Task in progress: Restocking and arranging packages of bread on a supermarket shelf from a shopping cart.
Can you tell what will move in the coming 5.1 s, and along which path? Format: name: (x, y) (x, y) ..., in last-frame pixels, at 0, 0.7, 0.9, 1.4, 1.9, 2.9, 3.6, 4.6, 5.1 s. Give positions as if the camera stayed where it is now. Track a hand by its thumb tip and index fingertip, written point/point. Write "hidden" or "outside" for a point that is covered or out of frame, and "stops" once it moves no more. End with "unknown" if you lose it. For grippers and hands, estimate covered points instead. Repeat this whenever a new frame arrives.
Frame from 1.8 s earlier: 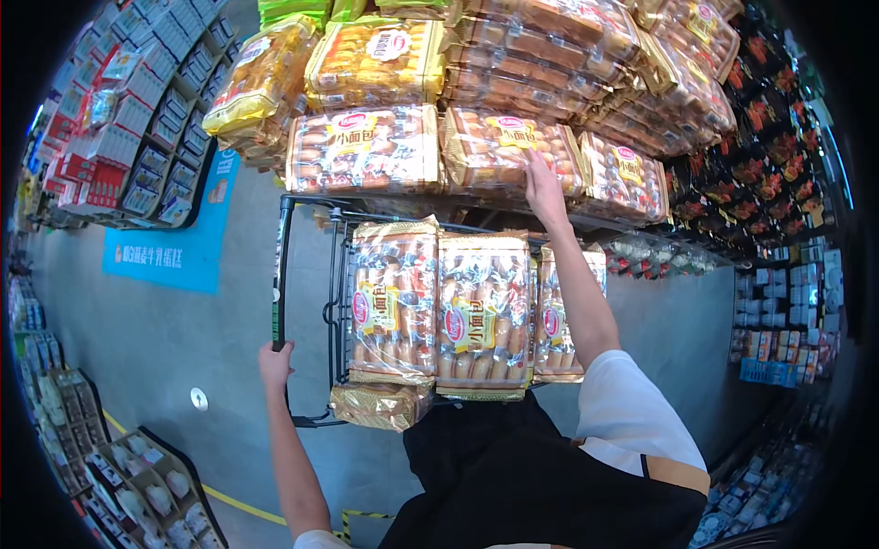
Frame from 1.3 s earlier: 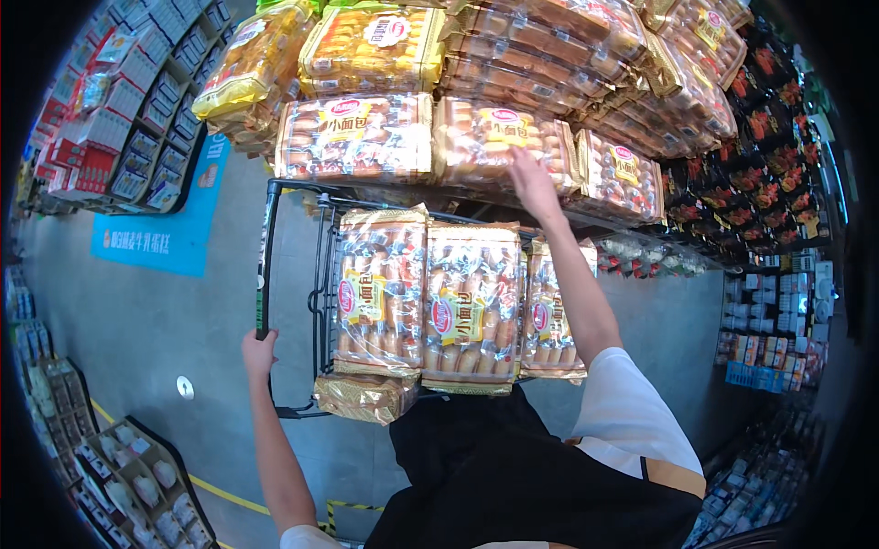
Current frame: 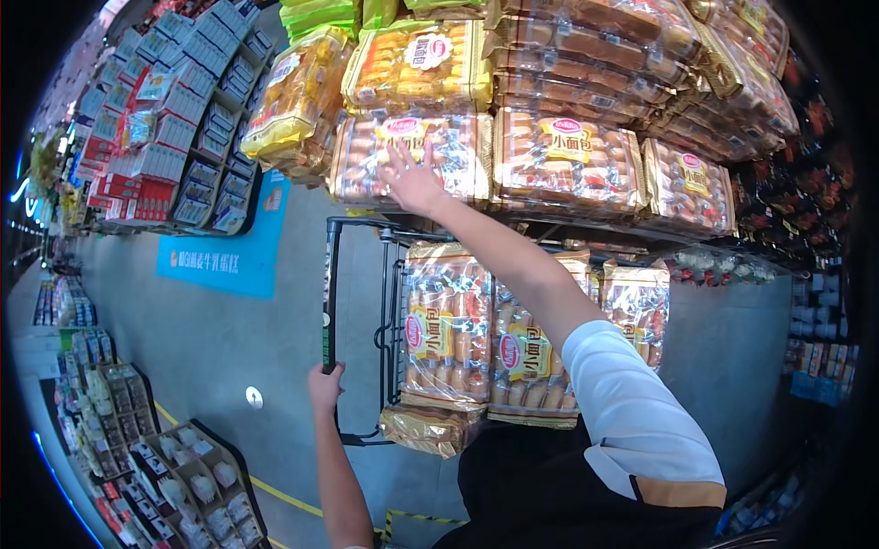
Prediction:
gold-edged clear pack of mini bread rolls: (538, 346) (538, 346) (538, 346) (538, 346) (539, 336) (545, 343) (675, 272) (698, 183) (698, 183)
left hand: (342, 365)/(340, 370) (339, 363)/(337, 368) (334, 364)/(333, 368) (330, 361)/(329, 364) stops
right hand: (390, 196)/(379, 172) (431, 185)/(399, 165) (441, 230)/(435, 206) (550, 235)/(554, 225) (577, 311)/(577, 309) (549, 338)/(574, 314) (705, 278)/(694, 265) (677, 233)/(668, 247) (651, 244)/(646, 241)

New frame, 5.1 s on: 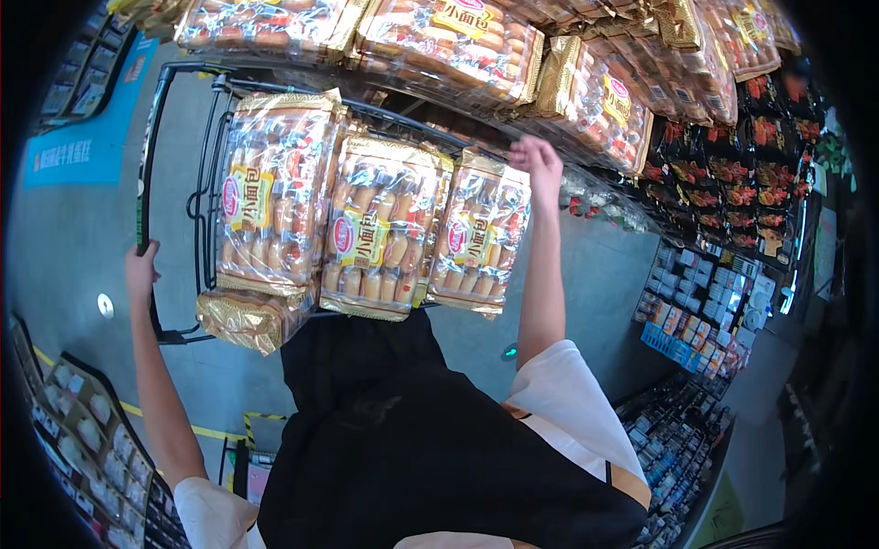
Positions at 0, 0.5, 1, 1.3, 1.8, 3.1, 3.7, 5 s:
gold-edged clear pack of mini bread rolls: (380, 228) (384, 229) (380, 235) (418, 210) (464, 30) (473, 27) (467, 32) (467, 32)
gold-edged clear pack of mini bread rolls: (479, 233) (479, 233) (479, 233) (479, 233) (479, 233) (479, 233) (479, 234) (500, 217)
right hand: (530, 144)/(525, 141) (408, 237)/(424, 230) (400, 231)/(411, 213) (459, 212)/(456, 200) (474, 43)/(464, 51) (476, 49)/(442, 48) (495, 241)/(508, 245) (541, 248)/(539, 214)

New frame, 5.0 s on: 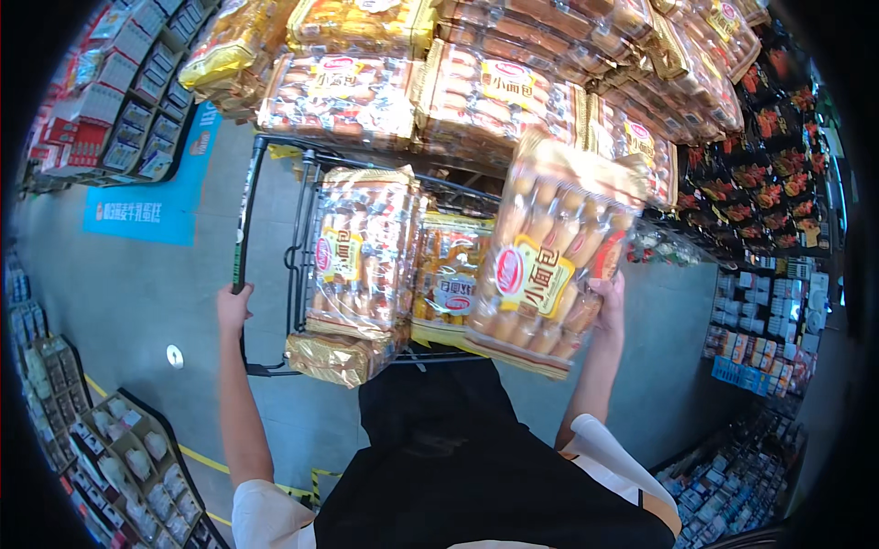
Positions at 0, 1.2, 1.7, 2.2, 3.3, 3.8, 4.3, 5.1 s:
gold-edged clear pack of mini bread rolls: (554, 258) (332, 87) (339, 83) stops
yellow pack of soft bread: (448, 279) (448, 279) (448, 279) (461, 279) (469, 287) (491, 264) (420, 206) (335, 7)
left hand: (250, 283)/(248, 290) (250, 285)/(246, 292) (253, 288)/(250, 295) (246, 284)/(244, 289) (246, 283)/(244, 289) (246, 278)/(243, 282) (266, 261)/(248, 240) (321, 26)/(307, 27)
right hand: (590, 280)/(587, 253) (326, 113)/(316, 109) (367, 163)/(357, 164) (485, 286)/(509, 283) (483, 292)/(491, 271) (516, 286)/(520, 264) (466, 221)/(463, 194) (498, 237)/(485, 226)

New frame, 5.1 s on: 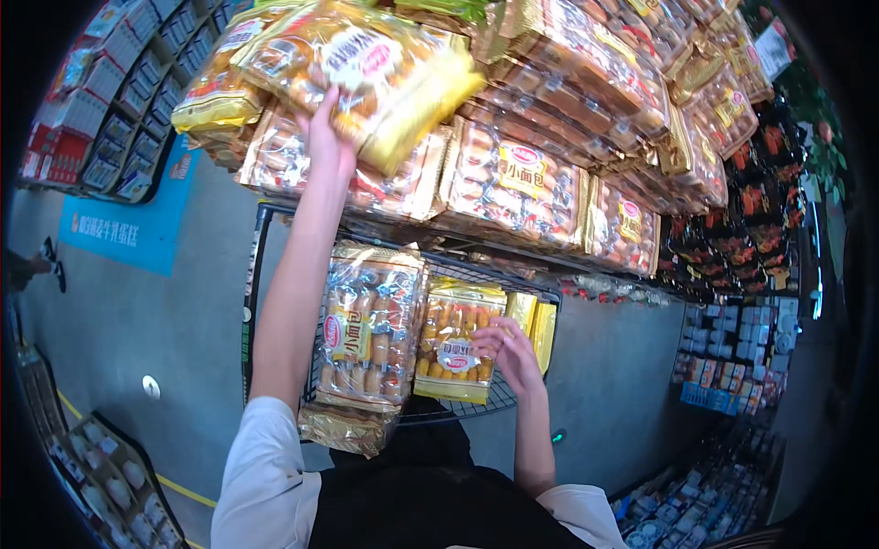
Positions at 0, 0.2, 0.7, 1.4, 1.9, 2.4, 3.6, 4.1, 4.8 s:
yellow pack of soft bread: (357, 75) (374, 49) (374, 60) stops
gold-edged clear pack of mini bread rolls: (369, 327) (369, 327) (369, 327) (368, 328) (368, 327) (372, 328) (346, 162) (348, 164) (351, 139)
left hand: (338, 95)/(318, 87) (388, 50)/(374, 50) (328, 268)/(337, 264) (339, 439)/(336, 408) (338, 439)/(338, 411) (341, 417)/(337, 400) (273, 189)/(229, 153) (295, 215)/(307, 152) (297, 167)/(328, 130)
right hand: (506, 336)/(492, 320) (495, 370)/(484, 359) (451, 383)/(453, 381) (400, 363)/(411, 349) (384, 345)/(401, 336) (382, 335)/(402, 312) (361, 255)/(363, 239) (384, 255)/(397, 220) (397, 216)/(414, 160)

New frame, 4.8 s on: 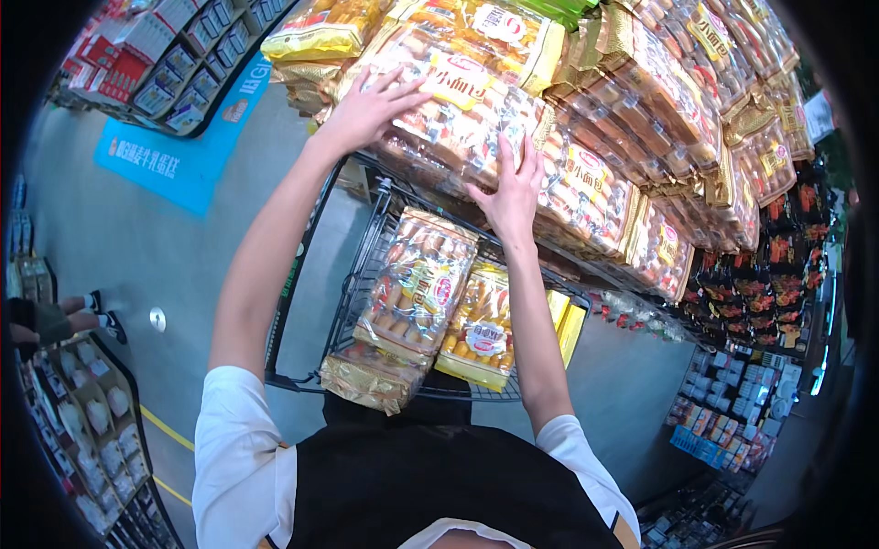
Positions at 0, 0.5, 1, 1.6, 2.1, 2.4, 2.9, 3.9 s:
gold-edged clear pack of mini bread rolls: (369, 379) (369, 379) (369, 379) (408, 380) (498, 436) (526, 435) (549, 401) (558, 348)
left hand: (388, 119)/(429, 92) (440, 173)/(438, 170) (418, 270)/(418, 250) (374, 382)/(386, 363) (445, 481)/(425, 448) (463, 427)/(453, 400) (455, 369)/(461, 359) (523, 346)/(519, 324)
right hand: (474, 186)/(503, 138) (494, 204)/(527, 167) (479, 401)/(487, 391) (527, 415)/(534, 405) (563, 420)/(561, 387) (572, 419)/(565, 388) (616, 412)/(592, 378) (603, 332)/(602, 314)

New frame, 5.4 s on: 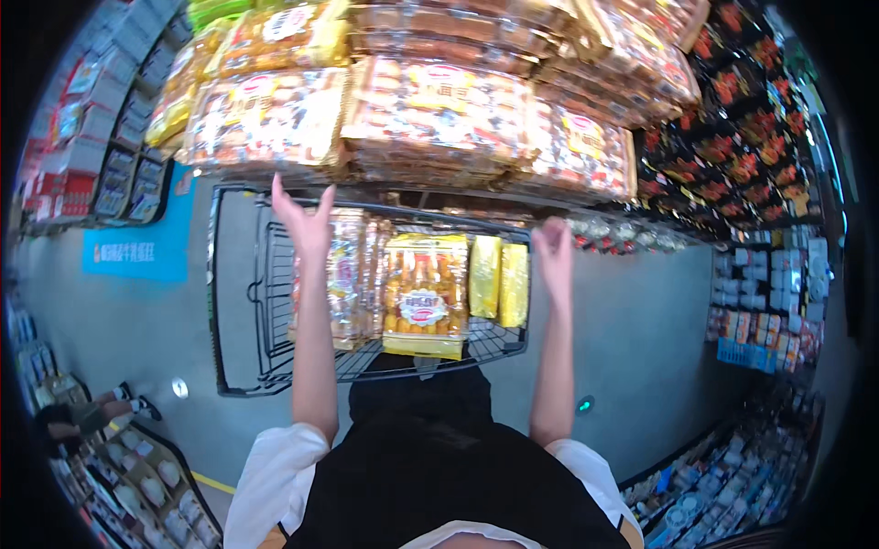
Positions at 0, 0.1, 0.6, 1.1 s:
left hand: (342, 188)/(308, 176) (343, 170)/(297, 144) (332, 143)/(306, 108) (248, 245)/(234, 225)
right hand: (535, 239)/(547, 230) (535, 188)/(560, 173) (513, 135)/(532, 126) (521, 244)/(527, 235)

